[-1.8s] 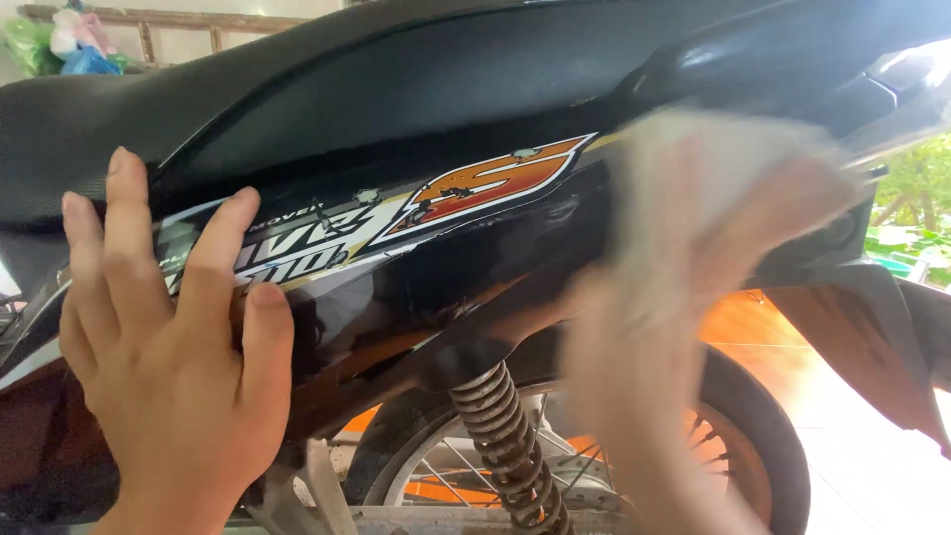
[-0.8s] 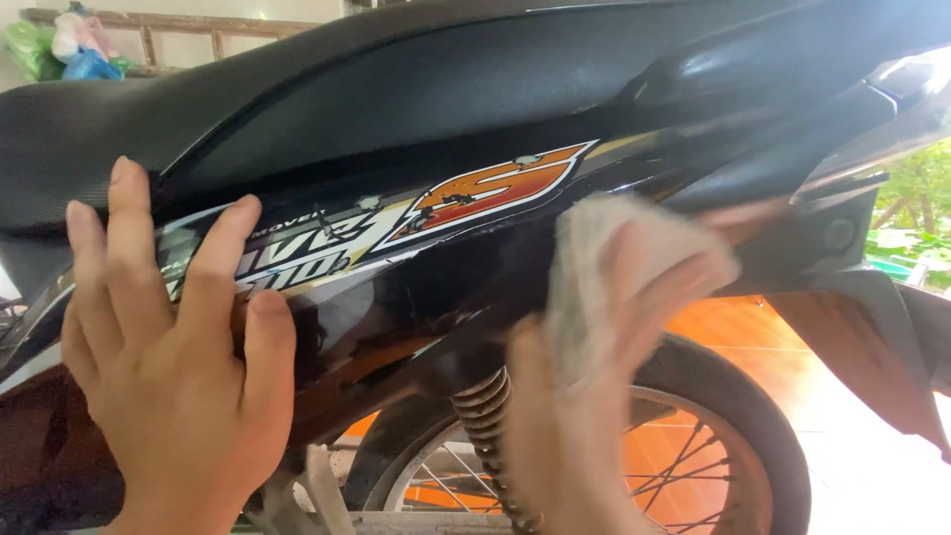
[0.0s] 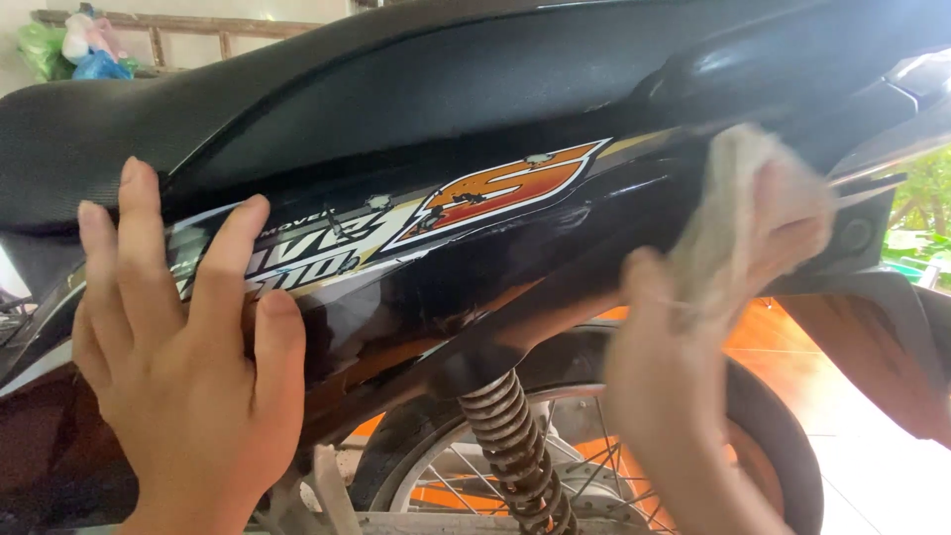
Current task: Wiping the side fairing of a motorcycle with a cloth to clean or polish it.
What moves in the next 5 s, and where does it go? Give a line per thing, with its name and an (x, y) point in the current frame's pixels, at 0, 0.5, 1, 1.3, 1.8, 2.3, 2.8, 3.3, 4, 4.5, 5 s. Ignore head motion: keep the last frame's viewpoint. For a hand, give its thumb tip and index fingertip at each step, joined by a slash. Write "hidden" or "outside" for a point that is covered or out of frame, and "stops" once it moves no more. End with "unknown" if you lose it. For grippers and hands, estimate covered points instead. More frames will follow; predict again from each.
gray cleaning cloth: (747, 213) (826, 187) (849, 187) (686, 245) (781, 202) (855, 164) (777, 198) (608, 231) (718, 179) (628, 222) (502, 280)
right hand: (651, 274)/(730, 161) (738, 224)/(781, 190) (723, 236)/(733, 261) (590, 303)/(661, 196) (678, 257)/(791, 189) (753, 203)/(793, 153) (696, 215)/(790, 158) (552, 289)/(571, 192) (623, 252)/(675, 137) (550, 322)/(539, 173) (460, 381)/(448, 258)

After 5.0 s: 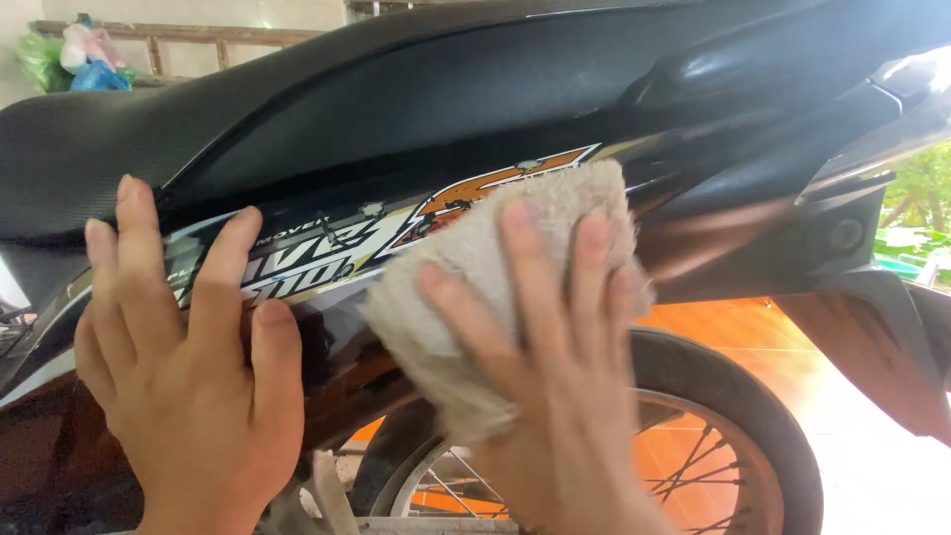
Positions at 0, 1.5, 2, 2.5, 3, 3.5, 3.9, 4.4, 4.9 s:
gray cleaning cloth: (505, 282) (720, 256) (641, 273) (759, 217) (868, 182) (770, 218) (560, 269) (556, 235) (540, 173)
left hand: (262, 304)/(250, 220) (263, 308)/(251, 223) (263, 312)/(252, 229) (261, 313)/(252, 229) (266, 316)/(255, 227) (267, 314)/(255, 229) (265, 312)/(252, 224) (328, 339)/(299, 231) (422, 178)/(441, 162)
right hand: (464, 385)/(451, 261) (626, 326)/(701, 226) (638, 224)/(666, 208) (654, 263)/(743, 208) (750, 224)/(757, 237) (662, 274)/(708, 253) (496, 349)/(503, 216) (489, 329)/(515, 164) (610, 327)/(632, 267)

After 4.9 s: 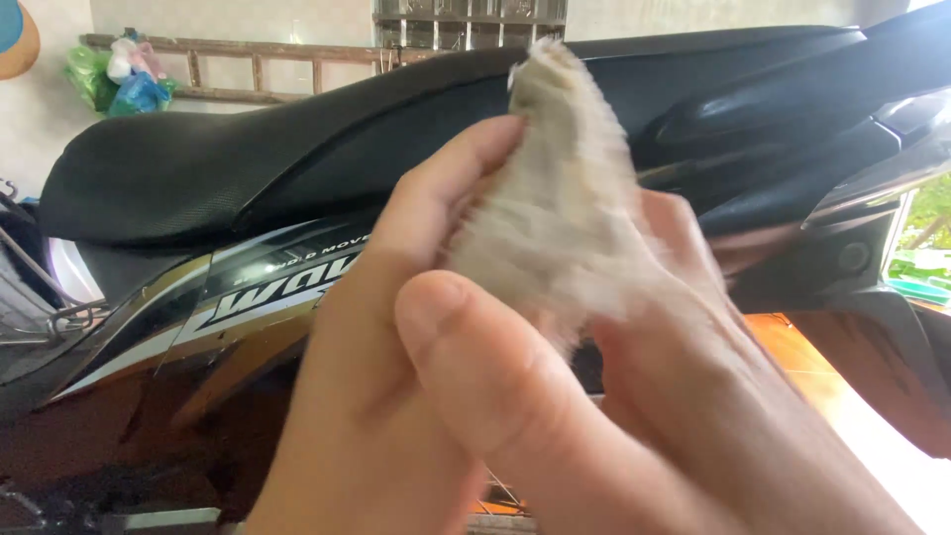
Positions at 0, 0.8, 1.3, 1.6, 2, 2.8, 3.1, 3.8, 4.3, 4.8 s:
gray cleaning cloth: (562, 201) (193, 252) (238, 385) (279, 318) (276, 362) (236, 419) (237, 366) (288, 323) (346, 412) (293, 415)
left hand: (459, 205)/(471, 187) (215, 305)/(193, 205) (302, 421)/(289, 351) (345, 361)/(341, 286) (338, 413)/(345, 333) (327, 452)/(290, 380) (304, 407)/(291, 331) (365, 383)/(352, 306) (423, 434)/(418, 371) (383, 452)/(372, 378)
right hand: (623, 342)/(644, 287) (602, 309)/(647, 199) (532, 365)/(621, 189) (530, 363)/(622, 192) (531, 369)/(619, 194) (540, 368)/(617, 194) (538, 366)/(613, 193) (542, 364)/(620, 193) (548, 365)/(621, 196) (555, 364)/(621, 197)

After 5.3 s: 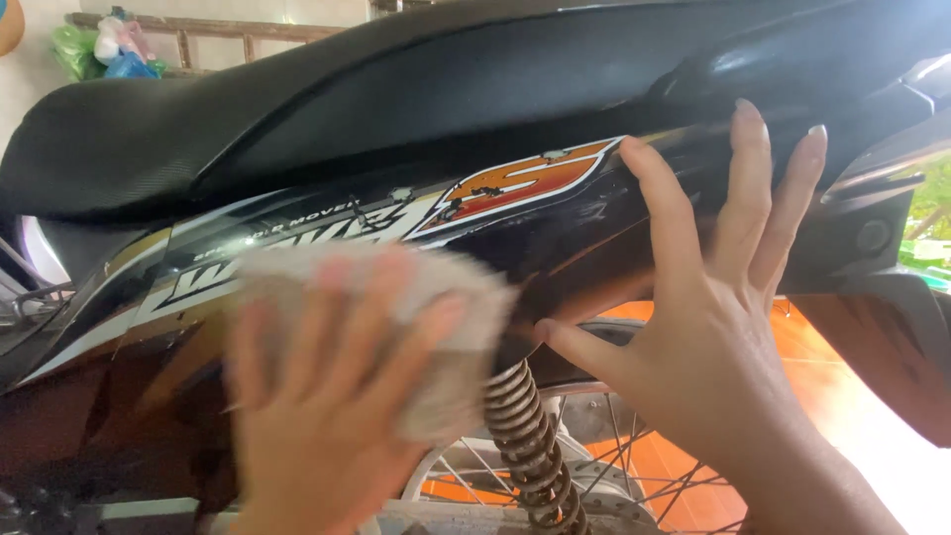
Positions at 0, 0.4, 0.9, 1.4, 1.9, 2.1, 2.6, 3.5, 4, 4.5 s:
gray cleaning cloth: (379, 334) (448, 295) (408, 290) (363, 300) (338, 289) (217, 355) (161, 374) (128, 315) (66, 315) (133, 305)
left hand: (446, 377)/(449, 301) (512, 359)/(515, 257) (474, 351)/(465, 255) (424, 371)/(413, 270) (407, 351)/(401, 249) (299, 396)/(264, 315) (199, 388)/(156, 323) (153, 336)/(123, 287) (88, 314)/(110, 291) (163, 303)/(161, 249)

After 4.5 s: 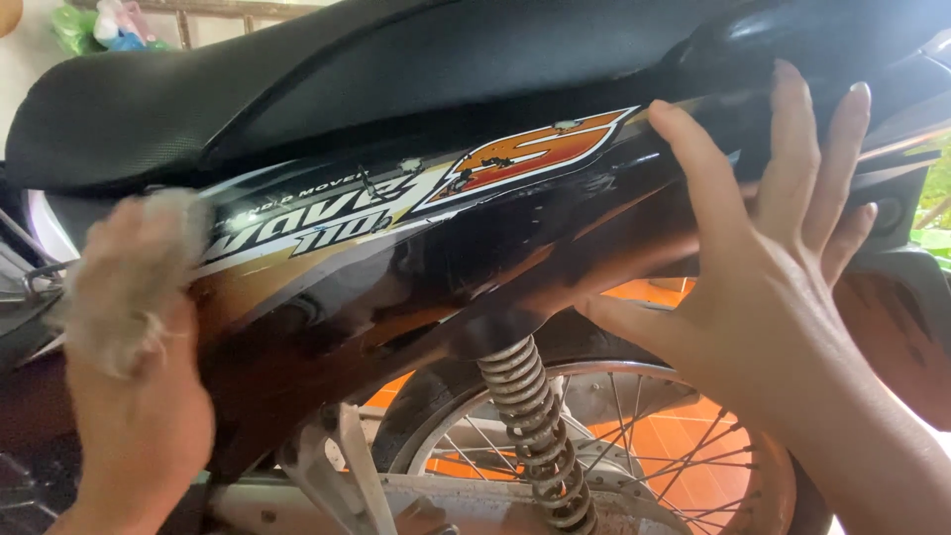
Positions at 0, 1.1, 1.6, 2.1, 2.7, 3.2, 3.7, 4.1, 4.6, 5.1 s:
gray cleaning cloth: (134, 279) (138, 285) (227, 357) (272, 343) (231, 346) (249, 323) (267, 274) (312, 306) (268, 360) (292, 342)
left hand: (165, 277)/(161, 223) (159, 317)/(190, 235) (312, 386)/(292, 314) (375, 374)/(351, 307) (329, 366)/(302, 297) (342, 350)/(316, 271) (350, 321)/(331, 241) (420, 352)/(383, 265) (369, 381)/(350, 325) (388, 377)/(383, 312)
right hand: (571, 310)/(643, 119) (580, 308)/(657, 126) (578, 307)/(651, 121) (580, 305)/(653, 118) (579, 304)/(655, 118) (572, 305)/(672, 104) stops

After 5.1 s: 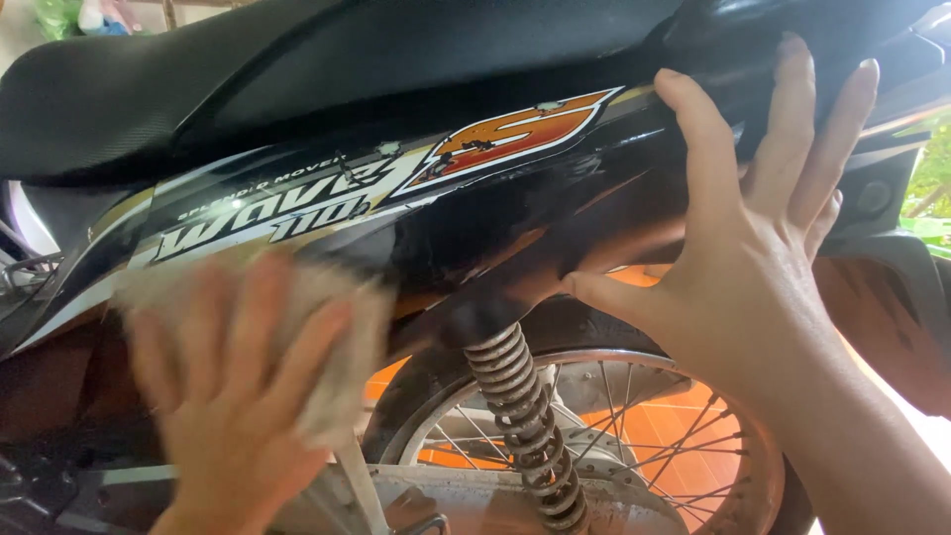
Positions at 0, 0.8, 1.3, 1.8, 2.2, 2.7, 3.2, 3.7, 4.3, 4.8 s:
gray cleaning cloth: (264, 334) (362, 285) (326, 285) (256, 270) (256, 279) (211, 365) (242, 320) (236, 281) (234, 275) (259, 261)
left hand: (366, 370)/(359, 303) (438, 357)/(432, 244) (409, 340)/(409, 247) (359, 303)/(352, 222) (347, 303)/(334, 236) (311, 385)/(274, 316) (337, 360)/(308, 277) (318, 358)/(302, 244) (317, 330)/(296, 226) (347, 312)/(325, 221)
right hand: (565, 290)/(648, 92) (565, 290)/(649, 91) (571, 290)/(649, 92) (569, 289)/(655, 89) (570, 289)/(653, 89) (567, 288)/(649, 92) (565, 291)/(647, 92) (543, 296)/(651, 91) (551, 294)/(652, 90) (552, 289)/(650, 92)

